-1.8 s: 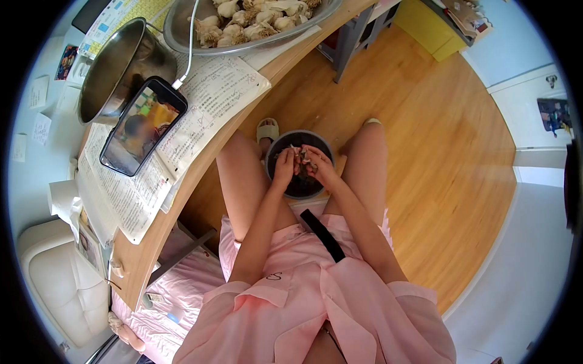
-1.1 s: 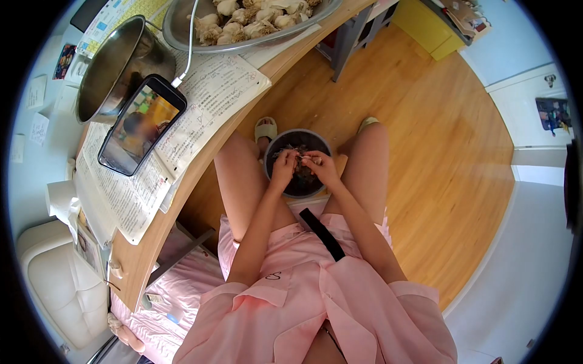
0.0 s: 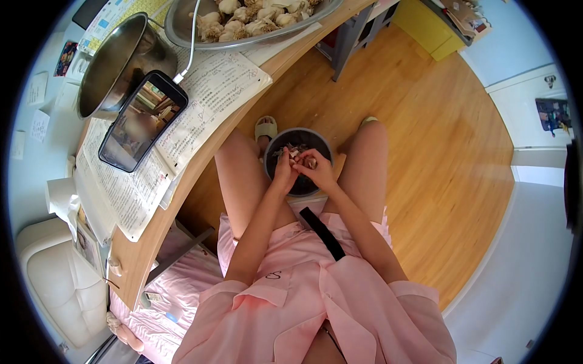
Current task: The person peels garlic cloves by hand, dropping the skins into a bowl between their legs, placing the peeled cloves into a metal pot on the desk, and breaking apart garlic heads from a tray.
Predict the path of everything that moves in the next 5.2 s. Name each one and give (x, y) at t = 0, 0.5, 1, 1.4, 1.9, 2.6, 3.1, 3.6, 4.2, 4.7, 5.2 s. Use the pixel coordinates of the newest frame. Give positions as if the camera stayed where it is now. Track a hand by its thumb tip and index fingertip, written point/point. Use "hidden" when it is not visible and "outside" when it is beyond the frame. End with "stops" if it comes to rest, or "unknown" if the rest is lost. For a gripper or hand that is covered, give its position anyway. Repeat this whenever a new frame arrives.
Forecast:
partial garlic head with roots: (311, 163) (304, 165) (245, 86) (222, 73) (229, 75) stops
pale garlic clove: (293, 157) (292, 152) (295, 154) (299, 148) (304, 138) (317, 151) (312, 159) (313, 158) (316, 161) (321, 160) (310, 168)
left hand: (284, 147)/(297, 152) (280, 144)/(298, 146) (289, 144)/(295, 160) (299, 144)/(307, 145) (299, 146)/(301, 136) (308, 162)/(309, 145) (309, 158)/(311, 156) (297, 161)/(298, 160) (306, 161)/(308, 160) (298, 166)/(300, 159) (309, 170)/(309, 160)
right hand: (297, 165)/(302, 156) (294, 162)/(298, 156) (232, 92)/(230, 73) (224, 83)/(221, 53) (301, 110)/(305, 95) (318, 155)/(311, 152) (315, 164)/(313, 157) (318, 162)/(317, 152) (318, 164)/(318, 155) (323, 163)/(321, 153) (318, 172)/(315, 165)

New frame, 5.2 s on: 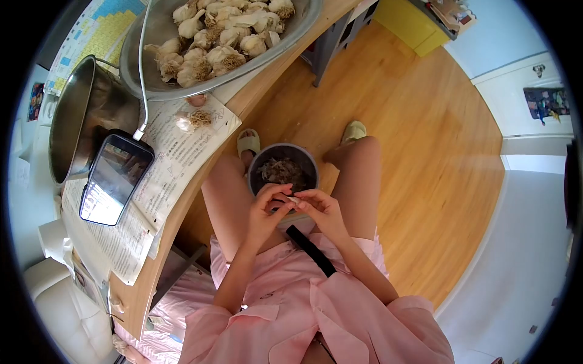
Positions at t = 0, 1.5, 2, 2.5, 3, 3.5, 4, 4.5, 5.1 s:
pale garlic clove: (292, 200) (321, 253) hidden hidden hidden hidden hidden hidden hidden
left hand: (292, 202)/(291, 193) (274, 206)/(281, 207) (276, 178)/(282, 179) (284, 181)/(287, 182) stops
right hand: (301, 203)/(298, 195) (319, 255)/(312, 242) outside outside outside/(339, 363) outside outside outside outside

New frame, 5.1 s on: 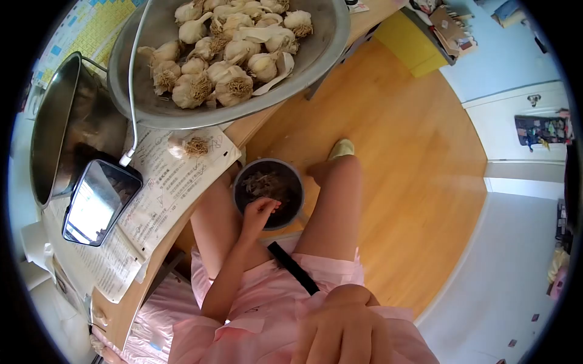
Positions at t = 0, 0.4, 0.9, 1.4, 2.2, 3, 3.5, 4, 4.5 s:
pale garlic clove: hidden hidden (283, 256) (285, 261) (298, 227) (294, 200) (282, 198) stops
left hand: (275, 202)/(279, 203) (273, 202)/(277, 203) (268, 252)/(267, 231) (282, 267)/(280, 256) (274, 255)/(271, 252) (280, 192)/(284, 191) (278, 196)/(279, 196) (276, 198)/(275, 198) (275, 197)/(273, 198)
right hand: outside outside (285, 264)/(279, 248) (291, 266)/(286, 254) (307, 230)/(294, 227) (302, 196)/(295, 195) (284, 199)/(284, 197) stops

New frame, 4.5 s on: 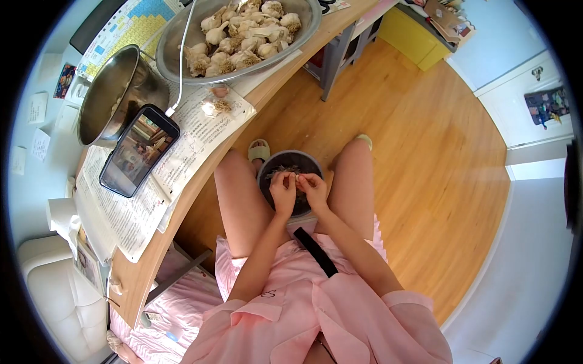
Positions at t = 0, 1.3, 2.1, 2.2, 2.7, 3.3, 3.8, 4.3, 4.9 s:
pale garlic clove: (297, 177) (292, 179) (298, 176) (298, 179) (302, 186) (321, 167) (312, 176) (305, 186) (304, 189)
left hand: (293, 174)/(291, 175) (288, 175)/(291, 175) (293, 180)/(293, 175) (292, 182)/(291, 178) (294, 191)/(292, 187) (290, 189)/(288, 186) (287, 171)/(287, 171) (304, 184)/(297, 189) (296, 180)/(298, 189)
right hand: (300, 177)/(299, 176) (307, 162)/(305, 160) (301, 182)/(300, 174) (301, 186)/(300, 178) (306, 192)/(302, 181) (325, 174)/(319, 165) (315, 181)/(314, 174) (311, 185)/(306, 185) (312, 185)/(309, 186)

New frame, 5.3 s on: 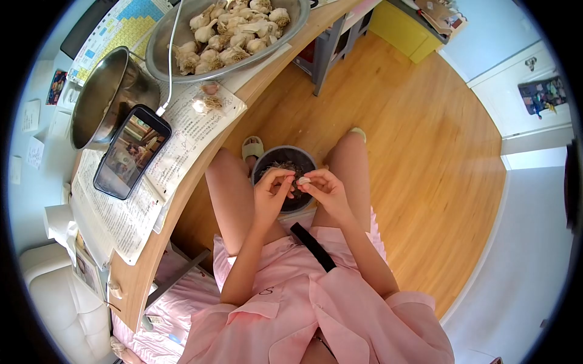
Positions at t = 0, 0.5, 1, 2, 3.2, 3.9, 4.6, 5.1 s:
pale garlic clove: (303, 181) (299, 180) (300, 174) (304, 169) (320, 188) (309, 213) (311, 221) (310, 225)
left hand: (292, 179)/(292, 173) (292, 179)/(295, 175) (295, 179)/(297, 170) (285, 170)/(284, 167) (282, 177)/(283, 174) (305, 219)/(304, 213) (305, 227)/(302, 217) (301, 229)/(301, 224)
right hand: (306, 186)/(306, 175) (302, 186)/(302, 179) (304, 180)/(303, 170) (310, 172)/(305, 165) (332, 182)/(317, 181) (312, 223)/(312, 209) (312, 220)/(313, 218) (313, 223)/(314, 224)

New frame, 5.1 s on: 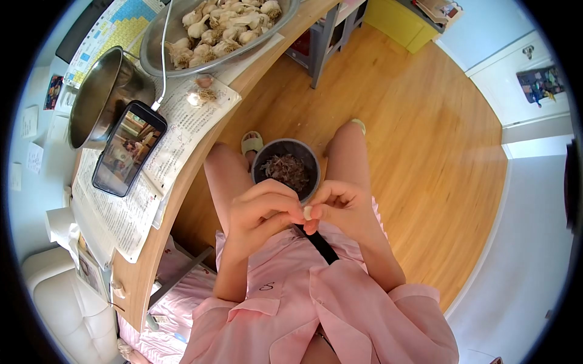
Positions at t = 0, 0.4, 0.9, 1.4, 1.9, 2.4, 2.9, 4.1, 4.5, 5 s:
pale garlic clove: (308, 212) (307, 216) (310, 209) (308, 211) (307, 197) (247, 169) hidden hidden hidden hidden
pinkish garlic clove: (204, 81) (204, 81) (204, 81) (204, 81) (204, 81) (204, 81) hidden (202, 88) (259, 118) (288, 165)
left hand: (299, 217)/(299, 211) (298, 219)/(296, 214) (300, 218)/(296, 206) (299, 219)/(297, 213) (281, 162)/(280, 156) (290, 167)/(284, 162) (288, 171)/(284, 177) (297, 173)/(293, 177) (253, 152)/(263, 163) (286, 161)/(285, 165)
right hand: (311, 209)/(312, 211) (311, 210)/(312, 214) (315, 203)/(314, 209) (311, 203)/(310, 210) (313, 196)/(302, 191) (249, 177)/(241, 166) (120, 82)/(110, 76) (210, 91)/(213, 85) (268, 124)/(269, 120) (293, 168)/(293, 164)

